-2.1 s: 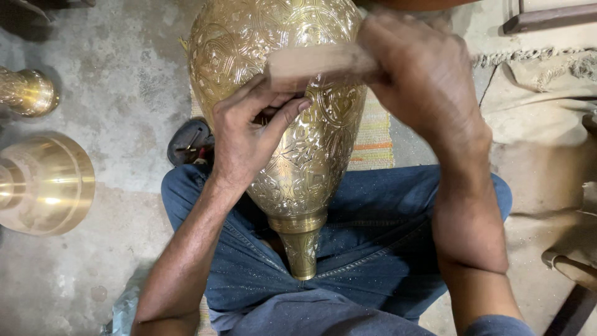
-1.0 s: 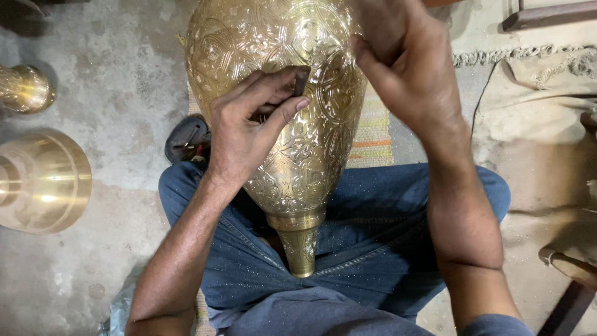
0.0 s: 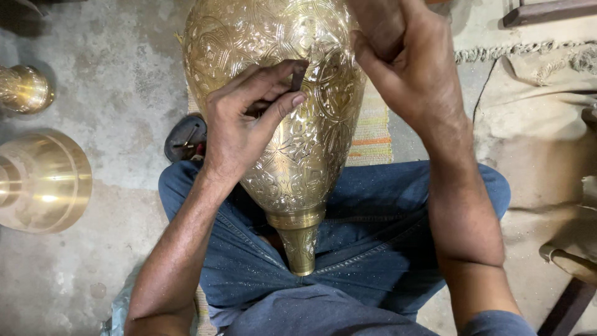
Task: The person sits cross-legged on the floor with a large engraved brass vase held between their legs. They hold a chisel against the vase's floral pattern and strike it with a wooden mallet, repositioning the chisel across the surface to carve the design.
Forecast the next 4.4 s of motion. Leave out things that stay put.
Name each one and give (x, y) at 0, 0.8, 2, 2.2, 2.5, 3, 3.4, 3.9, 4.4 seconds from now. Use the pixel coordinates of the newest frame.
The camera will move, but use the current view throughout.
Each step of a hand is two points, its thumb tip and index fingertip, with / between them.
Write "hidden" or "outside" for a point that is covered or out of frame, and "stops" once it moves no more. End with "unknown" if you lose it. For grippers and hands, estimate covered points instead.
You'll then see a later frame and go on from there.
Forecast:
wooden mallet stick: (381, 21) (350, 45) (347, 57) (375, 23) (354, 36) (353, 33) (352, 57) (356, 57) (377, 26)
right hand: (360, 48)/(366, 28) (354, 51)/(362, 28) (355, 58)/(363, 41) (343, 58)/(357, 32) (358, 50)/(367, 1) (353, 46)/(365, 30) (353, 58)/(357, 31) (360, 55)/(362, 22) (358, 48)/(369, 30)

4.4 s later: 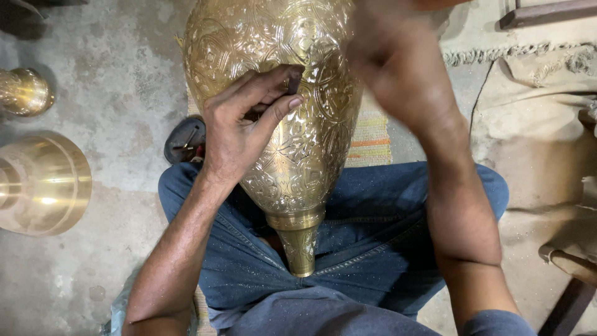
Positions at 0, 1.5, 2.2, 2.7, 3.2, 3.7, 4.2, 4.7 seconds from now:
small metal chisel: (294, 83) (295, 90) (267, 91) (265, 90) (262, 89) stops
wooden mallet stick: (375, 28) (337, 63) (359, 41) (295, 4) (267, 12) (248, 16) (228, 22) (207, 28)
left hand: (296, 104)/(287, 79) (295, 104)/(291, 88) (279, 99)/(257, 81) (276, 95)/(251, 83) (274, 95)/(250, 83) (273, 96)/(255, 90) (271, 94)/(249, 80) (269, 94)/(244, 82)
right hand: (356, 50)/(367, 32) (348, 61)/(351, 28) (351, 43)/(361, 18) (363, 8)/outside (362, 20)/(371, 5) (358, 29)/(367, 13) (360, 28)/(369, 14) (361, 33)/(371, 20)

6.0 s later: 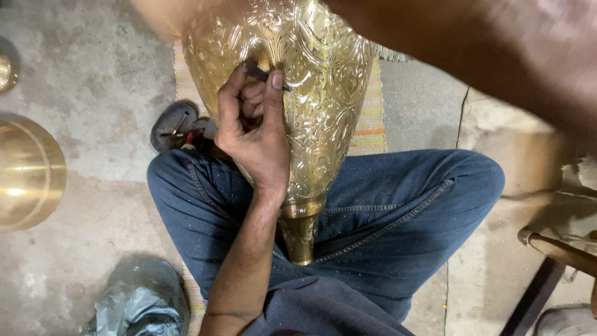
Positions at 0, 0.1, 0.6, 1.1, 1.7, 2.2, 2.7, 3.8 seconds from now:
wooden mallet stick: (177, 9) (279, 15) (226, 18) (274, 18) (162, 17) (159, 18) hidden hidden
left hand: (273, 82)/(249, 71) (273, 83)/(252, 74) (274, 88)/(250, 74) (272, 85)/(253, 78) (271, 87)/(251, 79) (272, 86)/(254, 82) (272, 88)/(253, 83) (273, 89)/(249, 75)

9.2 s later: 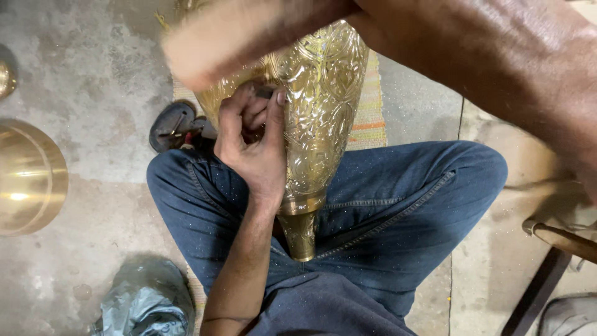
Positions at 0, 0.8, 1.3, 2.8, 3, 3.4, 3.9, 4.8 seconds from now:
small metal chisel: (267, 91) (265, 87) (266, 87) (272, 86) (272, 85) hidden hidden (279, 89)
wooden mallet stick: (294, 17) (283, 19) (276, 21) (314, 32) (312, 23) (347, 33) stops
left hand: (276, 94)/(251, 80) (277, 95)/(251, 80) (279, 95)/(251, 78) (283, 96)/(261, 77) (284, 96)/(266, 78) (286, 97)/(271, 82) stops

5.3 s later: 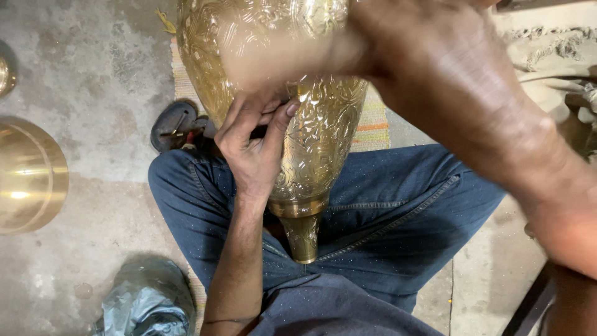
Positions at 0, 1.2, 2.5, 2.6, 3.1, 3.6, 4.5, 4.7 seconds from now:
small metal chisel: (290, 91) (188, 126) (291, 90) (291, 90) (290, 93) (287, 94) (189, 113) (201, 121)
wooden mallet stick: (345, 51) (425, 10) (419, 5) (376, 28) (408, 45) (376, 46) outside outside
left hand: (289, 106)/(275, 88) (196, 100)/(177, 90) (297, 105)/(283, 80) (296, 104)/(283, 84) (295, 105)/(284, 89) (294, 108)/(284, 91) (200, 118)/(179, 100) (209, 120)/(190, 101)
right hand: (373, 39)/(376, 29) (385, 9)/outside (368, 10)/outside (373, 26)/(389, 11) (393, 30)/(388, 2) (364, 45)/(379, 12) (390, 4)/outside (394, 4)/outside

